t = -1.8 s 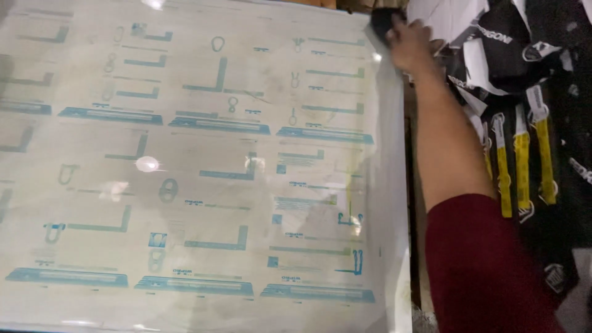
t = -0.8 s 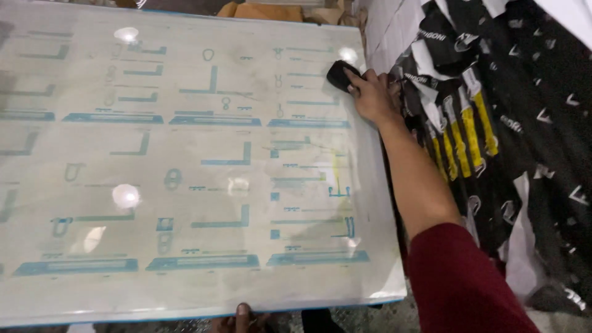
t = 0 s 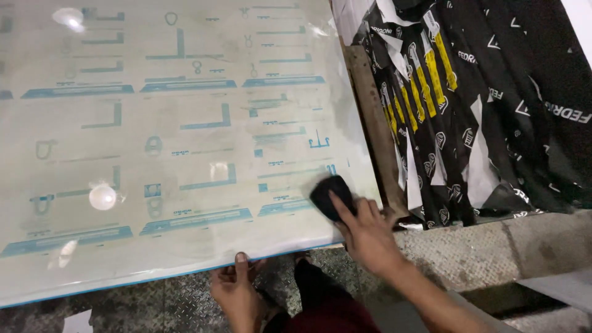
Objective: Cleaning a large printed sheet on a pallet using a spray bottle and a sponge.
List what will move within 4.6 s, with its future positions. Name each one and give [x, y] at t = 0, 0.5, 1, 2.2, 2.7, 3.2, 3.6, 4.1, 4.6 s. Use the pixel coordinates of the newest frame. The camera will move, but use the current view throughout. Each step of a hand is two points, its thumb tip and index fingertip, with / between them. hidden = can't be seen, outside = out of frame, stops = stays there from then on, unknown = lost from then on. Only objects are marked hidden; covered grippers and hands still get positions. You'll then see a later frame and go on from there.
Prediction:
large white plate with blue print: [148, 111] hidden hidden [143, 104] [137, 116] [145, 119] [168, 91] stops
black sponge: [332, 197] [334, 45] [327, 35] [205, 229] [187, 144] [249, 83] [299, 274] [305, 246] hidden
right hand: [338, 219]/[332, 189] [336, 59]/[337, 36] [333, 36]/[328, 28] [243, 229]/[212, 213] [222, 155]/[203, 140] [262, 107]/[256, 84] [289, 299]/[306, 271] [298, 262]/[318, 250] [342, 245]/[358, 238]

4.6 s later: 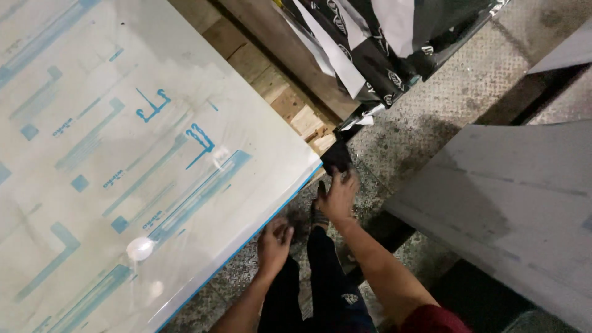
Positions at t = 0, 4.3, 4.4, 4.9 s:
black rectangular sponge: [336, 157] hidden [364, 175] [350, 211]
left hand: [290, 229]/[280, 223] outside outside outside

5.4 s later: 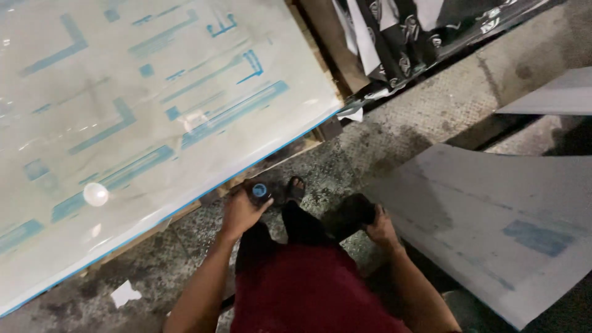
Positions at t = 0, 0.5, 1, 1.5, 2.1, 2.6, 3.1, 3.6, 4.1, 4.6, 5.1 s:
large white plate with blue print: [56, 46] [56, 46] [56, 46] [56, 46] [56, 46] outside outside outside outside outside outside
black rectangular sponge: [357, 212] [398, 254] [391, 224] [377, 125] [361, 63] [328, 65] [280, 69] [204, 74] outside [12, 167] [81, 188]
plastic bottle with blue cap: [258, 193] hidden hidden hidden [311, 144] stops
left hand: [270, 199]/[256, 182] [312, 125]/[303, 117] [319, 136]/[308, 134] [278, 187]/[273, 185] outside [41, 303]/[51, 295] outside outside outside outside outside
right hand: [365, 220]/[379, 203] [401, 261]/[411, 253] [396, 258]/[395, 251] [383, 161]/[375, 138] [387, 86]/[379, 73] unknown

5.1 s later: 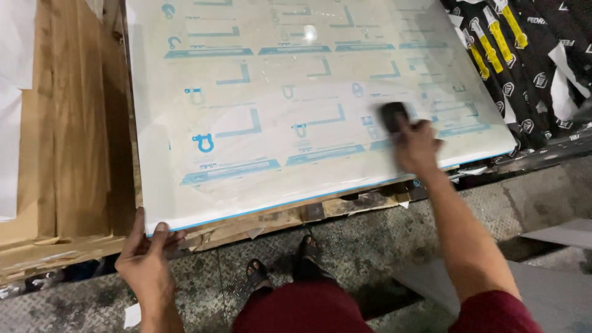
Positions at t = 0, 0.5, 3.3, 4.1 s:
black rectangular sponge: [394, 118] [233, 180] [197, 83] [222, 128]
right hand: [393, 139]/[396, 117] [258, 200]/[241, 176] [223, 101]/[210, 79] [245, 138]/[231, 122]

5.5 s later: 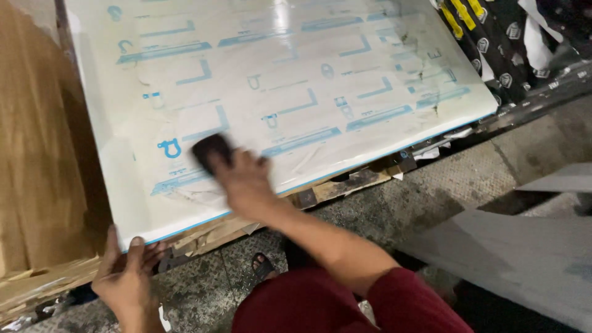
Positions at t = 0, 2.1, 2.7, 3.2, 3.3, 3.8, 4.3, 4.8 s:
large white plate with blue print: [278, 56] [297, 63] [280, 51] [276, 53] [273, 59] [260, 68] [253, 71] [253, 75]
black rectangular sponge: [213, 153] [106, 23] outside [107, 73] [97, 33] [108, 79] [138, 183] [147, 212]
left hand: [140, 241]/[116, 226] [145, 269]/[123, 258] [156, 253]/[132, 247] [156, 241]/[128, 233] [154, 241]/[127, 235] [156, 234]/[135, 226] [154, 232]/[133, 223] [151, 234]/[131, 225]
right hand: [246, 178]/[228, 150] [133, 37]/[109, 23] [120, 7]/outside [133, 72]/[110, 64] [125, 51]/[104, 40] [140, 107]/[115, 94] [171, 177]/[142, 170] [175, 209]/[143, 209]

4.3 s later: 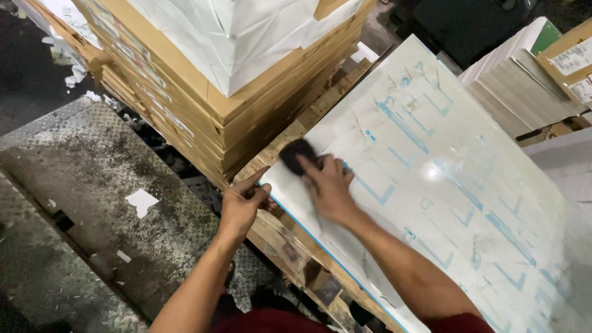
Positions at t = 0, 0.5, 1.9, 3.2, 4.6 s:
large white plate with blue print: [449, 203] [445, 205] [453, 196] [452, 203] [441, 218]
black rectangular sponge: [299, 156] [283, 175] [306, 175] [531, 173] [553, 267]
left hand: [269, 187]/[266, 168] [265, 185]/[264, 167] [264, 193]/[259, 175] [245, 202]/[241, 185] [223, 193]/[221, 174]
right hand: [314, 176]/[310, 155] [295, 194]/[285, 171] [330, 182]/[311, 166] [502, 163]/[522, 165] [522, 262]/[545, 256]

